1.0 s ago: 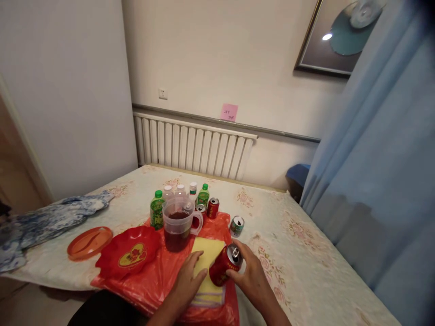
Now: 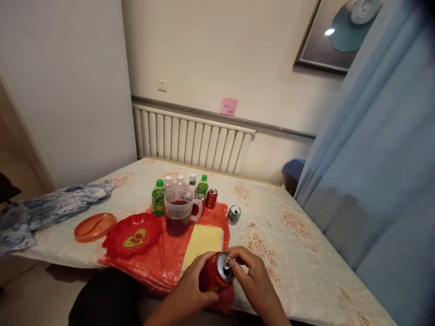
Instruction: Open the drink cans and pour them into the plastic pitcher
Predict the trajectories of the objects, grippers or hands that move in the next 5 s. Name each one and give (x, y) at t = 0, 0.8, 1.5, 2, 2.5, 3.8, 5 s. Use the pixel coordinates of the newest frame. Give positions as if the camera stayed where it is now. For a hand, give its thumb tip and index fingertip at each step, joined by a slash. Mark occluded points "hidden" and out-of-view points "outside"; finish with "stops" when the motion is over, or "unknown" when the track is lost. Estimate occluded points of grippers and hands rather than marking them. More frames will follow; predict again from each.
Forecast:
red drink can: (216, 273) (217, 277) (217, 279) (217, 279) (217, 279) (217, 280) (201, 272)
left hand: (211, 296)/(218, 254) (214, 304)/(220, 258) (211, 304)/(221, 260) (211, 305)/(221, 261) (211, 306)/(220, 261) (210, 305)/(220, 261) (193, 299)/(203, 256)
right hand: (231, 260)/(227, 264) (231, 260)/(231, 270) (231, 261)/(230, 270) (231, 262)/(230, 272) (231, 262)/(231, 272) (230, 267)/(231, 273) (210, 243)/(210, 246)

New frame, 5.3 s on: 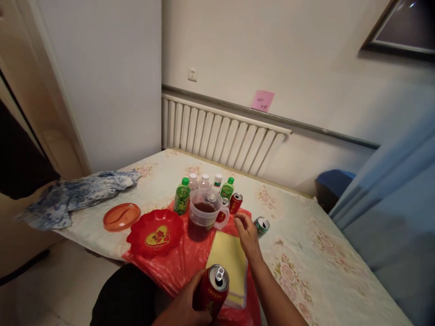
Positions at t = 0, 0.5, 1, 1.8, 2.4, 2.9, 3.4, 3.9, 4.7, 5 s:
red drink can: (213, 289) (198, 279) (193, 280) (215, 289) (222, 294) (223, 296) (225, 299) stops
clear plastic pitcher: (203, 215) (200, 214) (205, 206) (283, 287) outside outside outside outside stops
left hand: (205, 323)/(215, 270) (191, 307)/(201, 261) (186, 311)/(194, 264) (214, 320)/(214, 268) outside/(222, 272) outside/(222, 273) outside/(223, 276) stops
right hand: (236, 219)/(234, 217) (219, 204)/(222, 216) (226, 196)/(229, 209) (318, 257)/(341, 288) (335, 297)/outside (319, 302)/outside (317, 304)/outside (314, 304)/outside (310, 303)/outside (309, 303)/outside

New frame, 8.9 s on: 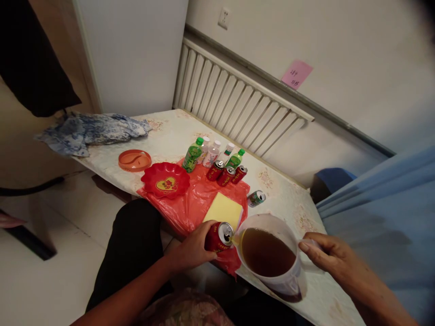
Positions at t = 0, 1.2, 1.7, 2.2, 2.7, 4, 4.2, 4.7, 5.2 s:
red drink can: (220, 237) (206, 235) (198, 231) (198, 226) (212, 225) (270, 207) (270, 205) stops
clear plastic pitcher: (270, 256) (248, 219) (218, 183) (208, 180) (208, 176) stops
left hand: (213, 254)/(220, 223) (201, 253)/(207, 222) (191, 250)/(198, 219) (195, 242)/(201, 215) (209, 241)/(213, 213) (225, 217)/(227, 216) stops
right hand: (296, 241)/(315, 262) (278, 207)/(286, 225) (239, 181)/(241, 192) (228, 178)/(229, 187) (225, 230)/(229, 210) (268, 208)/(275, 204) (267, 205)/(274, 201) (263, 209)/(270, 204) (262, 209)/(267, 206)

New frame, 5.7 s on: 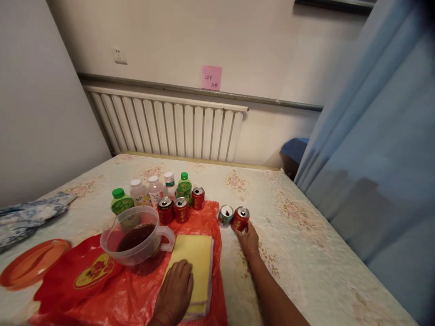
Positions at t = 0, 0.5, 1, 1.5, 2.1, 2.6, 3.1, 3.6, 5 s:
red drink can: (181, 210) (181, 210) (181, 210) (181, 210) (181, 210) (180, 212) (194, 222) (209, 272) outside
left hand: (190, 273)/(193, 268) (189, 274)/(193, 268) (189, 274)/(193, 267) (188, 274)/(193, 270) (186, 278)/(192, 269) (186, 279)/(193, 274) (184, 281)/(192, 276) (180, 291)/(190, 274) outside/(189, 315)
right hand: (237, 229)/(242, 219) (237, 230)/(242, 220) (238, 230)/(242, 221) (242, 233)/(247, 223) (199, 224)/(201, 213) (175, 213)/(182, 203) (191, 223)/(200, 211) (209, 279)/(221, 249) outside/(184, 314)

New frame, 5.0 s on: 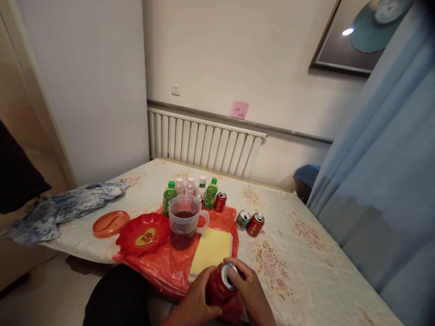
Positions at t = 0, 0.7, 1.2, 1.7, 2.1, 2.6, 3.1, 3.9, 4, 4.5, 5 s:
red drink can: (222, 284) (219, 286) (217, 286) (217, 286) (218, 285) (216, 284) (198, 281) (185, 283) (183, 282) (186, 270) (193, 270)
clear plastic pitcher: (184, 221) (184, 221) (184, 221) (184, 221) (184, 221) (184, 221) (184, 221) (189, 214) (192, 209) (222, 228) (237, 264)
left hand: (215, 313)/(222, 269) (215, 316)/(222, 270) (212, 316)/(220, 271) (212, 316)/(219, 272) (212, 315)/(219, 270) (211, 314)/(219, 270) (195, 309)/(200, 266) (179, 310)/(184, 267) (178, 308)/(183, 266) (185, 292)/(183, 258) (191, 292)/(189, 258)
right hand: (227, 268)/(223, 261) (228, 266)/(220, 262) (225, 264)/(218, 262) (226, 264)/(219, 262) (228, 265)/(220, 263) (227, 257)/(221, 256) (209, 213)/(207, 215) (207, 204)/(210, 214) (211, 200)/(215, 211) (240, 207)/(246, 223) (259, 231)/(274, 253)

